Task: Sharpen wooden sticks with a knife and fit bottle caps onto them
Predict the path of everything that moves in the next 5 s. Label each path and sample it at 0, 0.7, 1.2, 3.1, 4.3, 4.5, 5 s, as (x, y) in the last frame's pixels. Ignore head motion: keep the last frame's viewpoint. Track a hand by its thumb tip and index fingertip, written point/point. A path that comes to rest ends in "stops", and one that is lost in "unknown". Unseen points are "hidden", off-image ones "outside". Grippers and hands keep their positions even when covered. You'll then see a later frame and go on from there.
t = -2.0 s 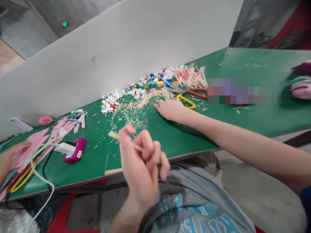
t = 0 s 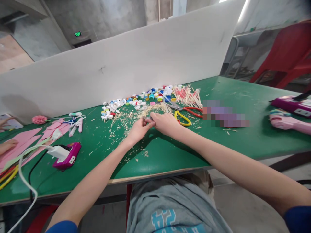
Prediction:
red-handled utility knife: hidden (167, 124) (166, 125) (159, 120) hidden hidden (161, 121)
left hand: (156, 123)/(149, 125) (155, 123)/(148, 128) (155, 125)/(142, 130) (145, 114)/(144, 121) (156, 121)/(145, 126) (150, 118)/(144, 124) (154, 119)/(148, 123)
right hand: (150, 125)/(152, 118) (151, 126)/(154, 120) (151, 127)/(154, 121) (148, 123)/(151, 117) (162, 111)/(169, 107) (155, 109)/(162, 108) (149, 124)/(151, 118)

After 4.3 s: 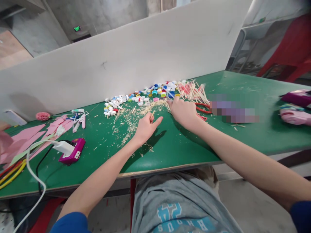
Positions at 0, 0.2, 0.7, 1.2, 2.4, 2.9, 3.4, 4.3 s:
left hand: (162, 117)/(150, 122) (156, 113)/(149, 120) (160, 115)/(153, 119) (160, 114)/(153, 120) unknown
right hand: (167, 107)/(174, 103) (160, 105)/(167, 104) (153, 120)/(155, 114) (154, 121)/(157, 115) (156, 114)/(162, 110) (153, 119)/(157, 113) (154, 120)/(156, 114) (154, 122)/(156, 115)

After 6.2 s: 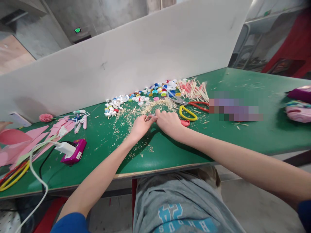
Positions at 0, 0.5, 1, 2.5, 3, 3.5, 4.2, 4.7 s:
red-handled utility knife: (173, 120) (174, 122) (174, 122) (166, 117) (169, 118) (172, 118) stops

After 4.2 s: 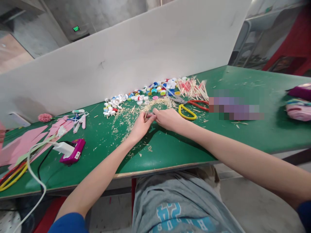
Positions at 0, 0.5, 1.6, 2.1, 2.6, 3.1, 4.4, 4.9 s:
left hand: (155, 115)/(151, 118) (154, 116)/(146, 122) (156, 115)/(144, 123) (154, 113)/(146, 121) (149, 111)/(149, 117) unknown

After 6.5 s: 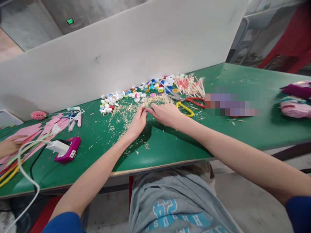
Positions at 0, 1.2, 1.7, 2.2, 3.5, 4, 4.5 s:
left hand: (148, 107)/(149, 113) (150, 113)/(142, 119) (146, 109)/(147, 114) (147, 107)/(147, 114) (151, 109)/(143, 119) (149, 111)/(139, 119) (148, 106)/(145, 116)

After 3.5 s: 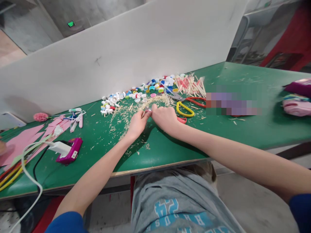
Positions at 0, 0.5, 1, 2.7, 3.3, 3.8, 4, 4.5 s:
short wooden stick: (144, 113) (143, 113) (144, 110) (144, 116) (144, 116) (145, 112) (145, 112) (152, 112)
red-handled utility knife: (170, 116) (175, 117) hidden (168, 116) (167, 116) (164, 111) (163, 110) (183, 109)
left hand: (152, 109)/(144, 119) (150, 111)/(140, 119) (148, 106)/(145, 116) (155, 111)/(145, 120) (156, 110)/(144, 119) (150, 107)/(146, 118) (148, 109)/(146, 116) (154, 112)/(153, 119)
right hand: (151, 117)/(155, 111) (155, 116)/(159, 110) (151, 113)/(156, 107) (150, 117)/(154, 111) (149, 118)/(153, 111) (150, 115)/(153, 108) (150, 115)/(152, 107) (162, 110)/(166, 105)

